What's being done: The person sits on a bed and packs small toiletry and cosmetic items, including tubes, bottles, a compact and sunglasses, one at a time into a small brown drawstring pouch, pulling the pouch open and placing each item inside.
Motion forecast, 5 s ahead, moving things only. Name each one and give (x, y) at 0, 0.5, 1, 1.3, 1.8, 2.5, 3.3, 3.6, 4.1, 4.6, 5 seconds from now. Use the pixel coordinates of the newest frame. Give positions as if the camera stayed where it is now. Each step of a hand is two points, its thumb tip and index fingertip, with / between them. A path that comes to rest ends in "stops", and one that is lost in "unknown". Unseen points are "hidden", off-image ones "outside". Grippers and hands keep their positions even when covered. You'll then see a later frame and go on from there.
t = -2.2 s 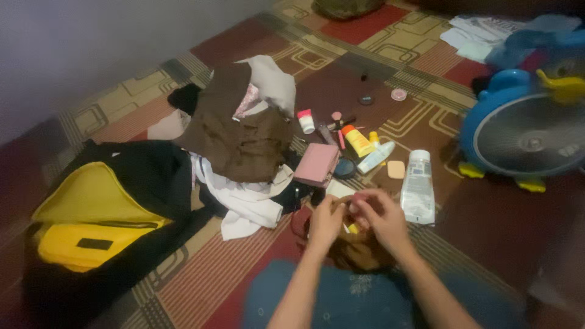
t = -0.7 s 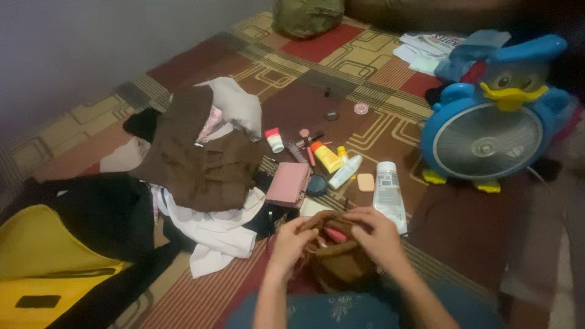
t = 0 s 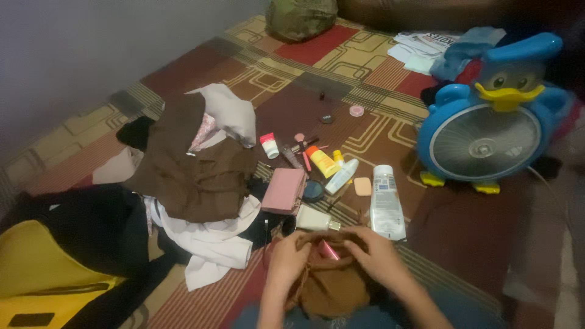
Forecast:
brown drawstring pouch: (331, 279) (337, 281) (333, 294) (332, 298) (332, 298) (332, 298) (332, 298) (332, 298) (332, 298) (332, 298) (346, 287)
white tube with gold cap: (316, 219) (316, 219) (316, 219) (316, 219) (310, 221) (312, 217) (329, 245) (329, 240) (315, 232) (313, 213) (384, 197)
left hand: (311, 245)/(307, 236) (312, 235)/(309, 233) (313, 234)/(311, 231) (315, 234)/(313, 229) (312, 223)/(312, 217) (315, 210)/(305, 192) (328, 228)/(312, 198) (316, 221)/(304, 200) (308, 222)/(317, 208) (297, 218)/(324, 204) (338, 244)/(337, 242)
right hand: (351, 245)/(346, 231) (356, 228)/(356, 219) (336, 229)/(336, 211) (329, 231)/(323, 213) (324, 231)/(324, 213) (335, 225)/(337, 209) (323, 254)/(328, 216) (330, 237)/(329, 212) (317, 255)/(320, 222) (317, 252)/(322, 215) (389, 199)/(379, 190)

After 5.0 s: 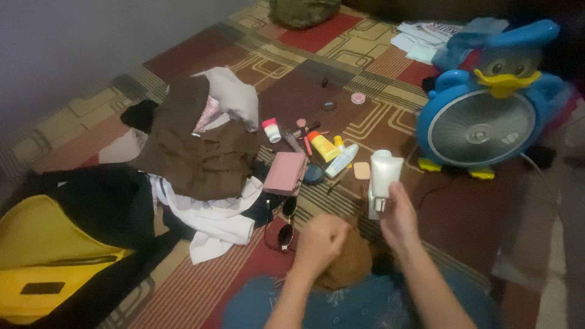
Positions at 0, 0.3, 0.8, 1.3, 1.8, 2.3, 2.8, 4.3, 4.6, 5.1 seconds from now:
brown drawstring pouch: (346, 259) (338, 257) (329, 263) (336, 261) (348, 280) (342, 278) (322, 270) (335, 247) stops
white tube with gold cap: (385, 177) (354, 191) (323, 219) (342, 228) (356, 277) (335, 268) (322, 267) (329, 226) stops
left hand: (339, 223)/(337, 221) (317, 224)/(311, 213) (306, 210)/(297, 195) (315, 214)/(309, 198) (320, 270)/(316, 256) (314, 277)/(314, 252) (301, 274)/(298, 249) (325, 217)/(320, 214) (319, 223)/(322, 217) (315, 222)/(315, 216)
right hand: (390, 181)/(379, 173) (350, 202)/(372, 173) (331, 236)/(332, 206) (358, 231)/(354, 219) (380, 283)/(384, 275) (358, 284)/(357, 272) (331, 266)/(336, 250) (343, 217)/(344, 214) (350, 227)/(349, 224) (317, 179)/(322, 155)

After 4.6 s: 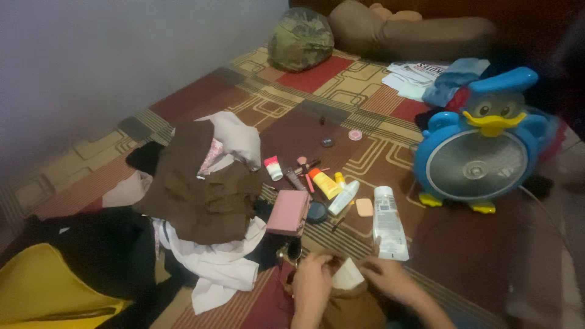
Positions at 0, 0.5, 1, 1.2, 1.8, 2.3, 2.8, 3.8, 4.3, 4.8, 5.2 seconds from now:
brown drawstring pouch: (347, 297) (345, 295) (339, 324) (339, 324) (339, 324) (339, 324) (337, 305) (338, 304) (358, 327) (355, 323) (348, 314)
slim pale white bottle: (344, 196) (345, 196) (338, 242) (334, 269) (322, 259) (315, 253) (329, 226) (330, 269) (352, 293) (364, 285) (364, 285)
left hand: (326, 265)/(329, 257) (322, 263)/(322, 257) (342, 260)/(325, 228) (343, 264)/(336, 235) (314, 246)/(318, 233) (309, 248)/(322, 247) (315, 264)/(304, 250) (301, 257)/(304, 256) (324, 306)/(317, 293) (317, 297)/(317, 288) (316, 292)/(318, 284)
right hand: (358, 267)/(357, 264) (323, 218)/(326, 193) (353, 253)/(347, 231) (338, 282)/(336, 253) (326, 293)/(330, 272) (319, 245)/(313, 225) (331, 215)/(333, 194) (333, 282)/(333, 251) (366, 293)/(363, 270) (360, 268)/(355, 259) (374, 280)/(373, 272)

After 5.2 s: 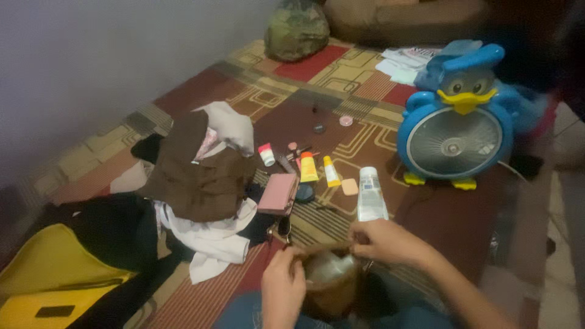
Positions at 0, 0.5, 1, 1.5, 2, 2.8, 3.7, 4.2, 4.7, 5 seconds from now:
brown drawstring pouch: (331, 281) (340, 275) (338, 263) (336, 275) stops
small yellow and white tube: (331, 171) (331, 171) (331, 171) (323, 173) (312, 223) (319, 229) (324, 224) (311, 223) (313, 220) (330, 212)
left hand: (298, 259)/(300, 252) (314, 244)/(308, 235) (311, 236)/(309, 238) (300, 227)/(301, 225) (300, 228)/(312, 224) (299, 233)/(305, 216) (314, 238)/(317, 224) (296, 230)/(312, 227) (303, 229)/(316, 226) (305, 231)/(307, 221)
right hand: (356, 250)/(355, 243) (357, 241)/(360, 239) (334, 190)/(330, 168) (328, 182)/(325, 172) (316, 211)/(309, 201) (329, 223)/(331, 217) (329, 215)/(335, 208) (309, 225)/(310, 187) (324, 215)/(326, 188) (330, 208)/(331, 184)

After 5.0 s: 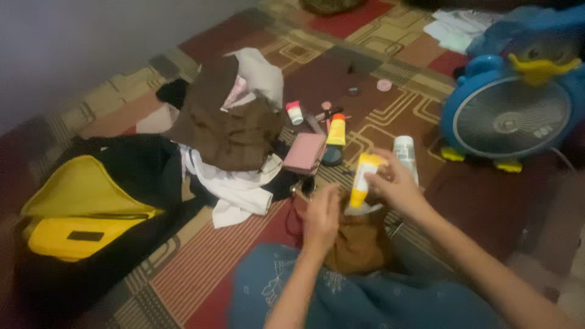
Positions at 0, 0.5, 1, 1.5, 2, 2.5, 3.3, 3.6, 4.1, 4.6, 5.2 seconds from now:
brown drawstring pouch: (358, 241) (353, 246) (353, 244) (353, 248) (353, 248) (353, 248) (353, 248) (353, 248) (353, 248) (347, 243) (345, 248)
small yellow and white tube: (364, 179) (348, 199) (340, 208) (345, 221) stops
round dark compact: (332, 155) (332, 155) (332, 155) (332, 155) (331, 158) (334, 159) (323, 207) (340, 188) (348, 182) (368, 177) (346, 205)
left hand: (336, 196)/(338, 186) (334, 202)/(332, 196) (331, 201)/(332, 199) (319, 197)/(318, 197) (315, 195)/(321, 196) (312, 185)/(316, 178) (307, 193)/(319, 182) (340, 199)/(327, 166) (366, 216)/(364, 181) (328, 194)/(321, 188) (324, 209)/(326, 204)
right hand: (365, 176)/(369, 150) (349, 198)/(354, 175) (349, 219)/(346, 213) (368, 180)/(367, 174) (325, 167)/(327, 146) (335, 175)/(341, 162) (330, 225)/(320, 185) (342, 184)/(335, 172) (363, 174)/(350, 176) (380, 175)/(369, 167) (364, 210)/(351, 206)

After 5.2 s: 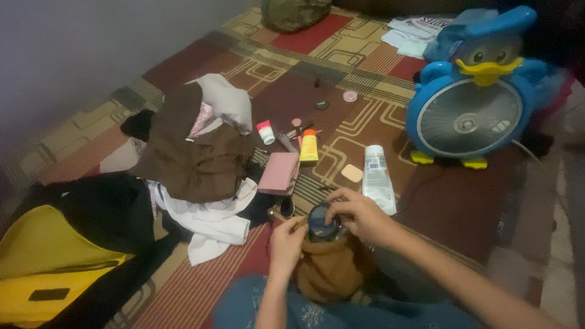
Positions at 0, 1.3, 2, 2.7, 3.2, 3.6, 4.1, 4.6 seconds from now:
brown drawstring pouch: (333, 263) (338, 248) (348, 257) (354, 258) (353, 256) (353, 259) (360, 263) (360, 263)
round dark compact: (324, 221) (332, 257) hidden hidden hidden hidden hidden hidden
thin dark makeup pencil: (382, 242) (382, 242) (382, 242) (382, 242) (380, 206) (379, 179) (368, 200) (350, 201)
left hand: (305, 226)/(307, 220) (309, 235)/(307, 226) (306, 267)/(308, 241) (322, 264)/(320, 236) (331, 254)/(326, 234) (331, 233)/(325, 215) (347, 222)/(361, 221) (351, 221)/(343, 214)
right hand: (344, 222)/(330, 220) (351, 224)/(354, 215) (391, 230)/(380, 212) (363, 220)/(352, 199) (379, 235)/(388, 225) (377, 185)/(376, 172) (380, 180)/(374, 170) (348, 205)/(337, 203)

